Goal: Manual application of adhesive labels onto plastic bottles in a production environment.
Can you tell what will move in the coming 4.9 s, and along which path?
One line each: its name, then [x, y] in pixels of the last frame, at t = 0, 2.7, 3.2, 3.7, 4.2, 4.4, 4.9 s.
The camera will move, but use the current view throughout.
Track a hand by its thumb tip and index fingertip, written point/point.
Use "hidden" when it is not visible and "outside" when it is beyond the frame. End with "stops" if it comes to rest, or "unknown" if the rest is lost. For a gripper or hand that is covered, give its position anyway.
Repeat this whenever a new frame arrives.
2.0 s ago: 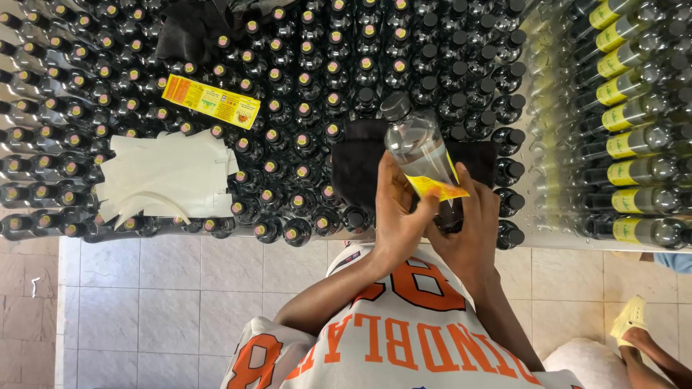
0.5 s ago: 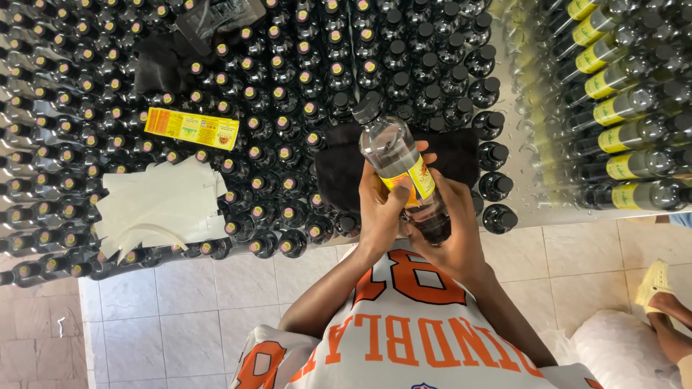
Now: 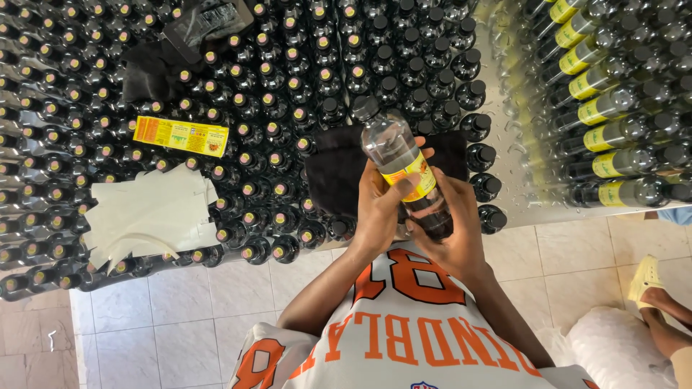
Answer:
clear plastic bottle with black cap: hidden hidden outside [563, 21] [412, 158] [389, 169] [389, 172]

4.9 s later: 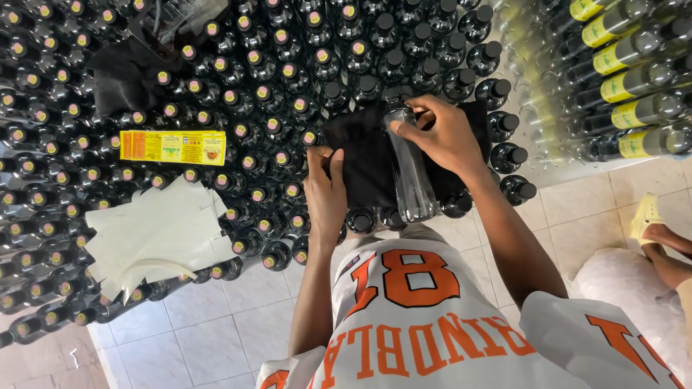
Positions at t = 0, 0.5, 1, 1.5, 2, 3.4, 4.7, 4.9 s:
yellow adhesive label: [173, 146] [173, 146] [173, 146] [173, 146] [173, 146] [173, 146] [207, 137] [349, 128]
left hand: [339, 154]/[334, 158] [356, 168]/[347, 158] [341, 152]/[354, 160] [360, 145]/[361, 169] [374, 141]/[370, 170] [333, 156]/[328, 149] [195, 176]/[198, 169] [326, 168]/[333, 170]
right hand: [397, 127]/[408, 104] [407, 119]/[408, 98] [396, 152]/[418, 101] [462, 131]/[471, 106] [465, 139]/[468, 136] [487, 127]/[483, 119] [492, 141]/[496, 133] [417, 182]/[415, 166]

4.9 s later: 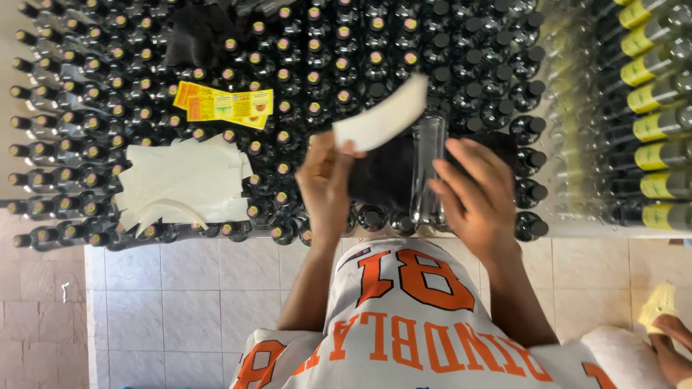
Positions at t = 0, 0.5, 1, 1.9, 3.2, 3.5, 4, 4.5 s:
yellow adhesive label: [383, 119] [435, 180] [418, 165] [488, 173] [510, 182] [495, 201] [436, 215] [424, 209]
white label backing strip: [383, 119] [434, 180] [417, 165] [487, 173] [181, 176] [184, 165] hidden hidden
left hand: [354, 143]/[360, 148] [432, 181]/[427, 167] [384, 152]/[373, 131] [457, 228]/[462, 180] [122, 183]/[114, 171] [152, 171]/[151, 160] [403, 245]/[403, 214] [389, 204]/[394, 195]
right hand: [433, 178]/[435, 162] [429, 187]/[438, 168] [491, 206]/[491, 192] [450, 202]/[455, 198] [535, 193]/[527, 206] [535, 229]/[545, 221] [374, 278]/[402, 229] [439, 243]/[444, 223]

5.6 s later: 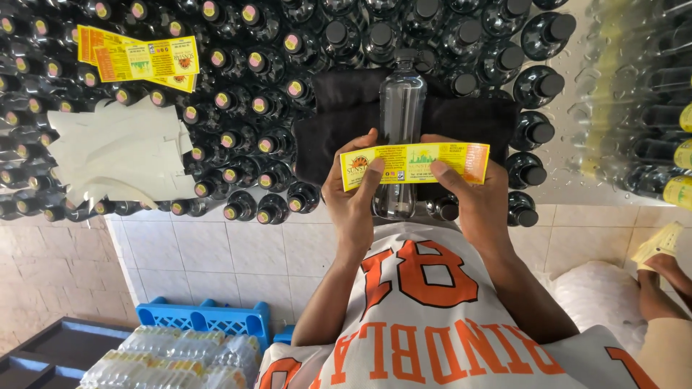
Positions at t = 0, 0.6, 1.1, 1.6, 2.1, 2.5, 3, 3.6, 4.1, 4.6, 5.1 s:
clear plastic bottle with black cap: [400, 135] [400, 135] [400, 135] [400, 135] [400, 135] [400, 135] [399, 134] [455, 132] [457, 139] [392, 152] [386, 126]
yellow adhesive label: [414, 163] [409, 145] [405, 140] [406, 139] [405, 140] [405, 140] [406, 143] [447, 177] [446, 193] [401, 201] [399, 155]
left hand: [383, 161]/[371, 141] [376, 142]/[371, 123] [370, 138]/[369, 121] [370, 136]/[369, 119] [371, 136]/[369, 121] [372, 136]/[369, 122] [370, 139]/[367, 123] [411, 183]/[409, 143] [403, 210]/[401, 200] [361, 155]/[377, 146] [332, 125]/[359, 91]
right hand: [427, 163]/[429, 143] [420, 147]/[431, 141] [420, 142]/[431, 137] [422, 141]/[432, 133] [423, 142]/[433, 134] [422, 144]/[431, 137] [417, 149]/[427, 147] [405, 205]/[432, 154] [397, 189]/[429, 159] [379, 194]/[416, 169] [363, 229]/[375, 176]

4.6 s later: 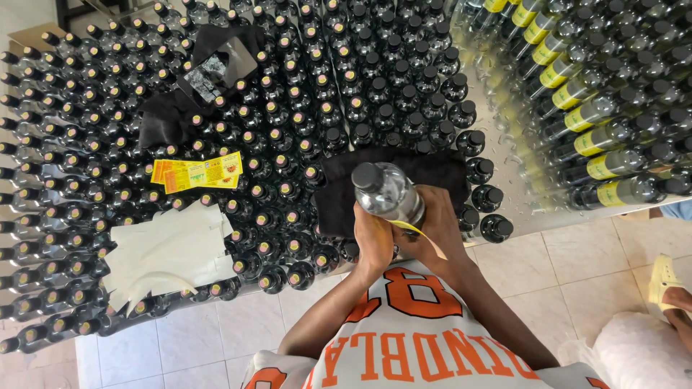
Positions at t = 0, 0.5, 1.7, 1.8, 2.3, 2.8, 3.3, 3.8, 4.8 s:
clear plastic bottle with black cap: [391, 200] [381, 181] [386, 186] [389, 184] [393, 181] [393, 179] [404, 177] [443, 157] [546, 18]
yellow adhesive label: [409, 227] [398, 192] [396, 196] [399, 193] [402, 187] [405, 185] [416, 183] [442, 181] [535, 30]
left hand: [370, 205]/[379, 198] [347, 183]/[358, 164] [390, 189]/[361, 164] [405, 197]/[363, 164] [416, 199]/[384, 164] [414, 189]/[392, 156] [428, 181]/[409, 159] [470, 199]/[436, 169] [457, 165]/[428, 127]
right hand: [391, 222]/[412, 191] [387, 244]/[385, 209] [400, 230]/[418, 182] [405, 228]/[421, 182] [407, 218]/[431, 182] [410, 213]/[435, 187] [424, 210]/[445, 190] [529, 178]/[545, 136] [562, 1]/outside

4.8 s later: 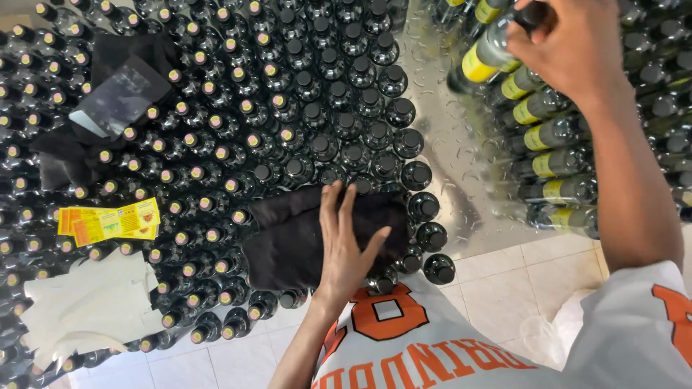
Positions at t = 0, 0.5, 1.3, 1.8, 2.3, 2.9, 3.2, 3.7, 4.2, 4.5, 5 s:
clear plastic bottle with black cap: [492, 52] [467, 10] outside hidden hidden hidden hidden hidden hidden hidden hidden
clear plastic bottle with black cap: hidden hidden outside [484, 71] [353, 244] [334, 243] [326, 245] [312, 246] stops
yellow adhesive label: [479, 65] [464, 16] [463, 14] hidden hidden hidden hidden hidden hidden hidden hidden
yellow adhesive label: [116, 223] [116, 223] [116, 223] [116, 223] [116, 223] [116, 223] [116, 223] [115, 221] [270, 269] [322, 287] [338, 290]
left hand: [387, 228]/[355, 186] [379, 219]/[343, 186] [306, 253]/[297, 233] [296, 266]/[295, 245] [299, 297]/[302, 277] [253, 309]/[254, 293] [168, 277]/[152, 260] [155, 227]/[152, 221] [221, 289]/[214, 282] [275, 294]/[273, 280] [295, 284]/[300, 270]
right hand: [512, 28]/[531, 20] outside outside [481, 60]/[556, 1] [344, 217]/[365, 186] [317, 212]/[335, 191] [307, 211]/[325, 189] [316, 234]/[332, 208] [261, 303]/[260, 288] [280, 299]/[278, 285] [352, 273]/[350, 269]

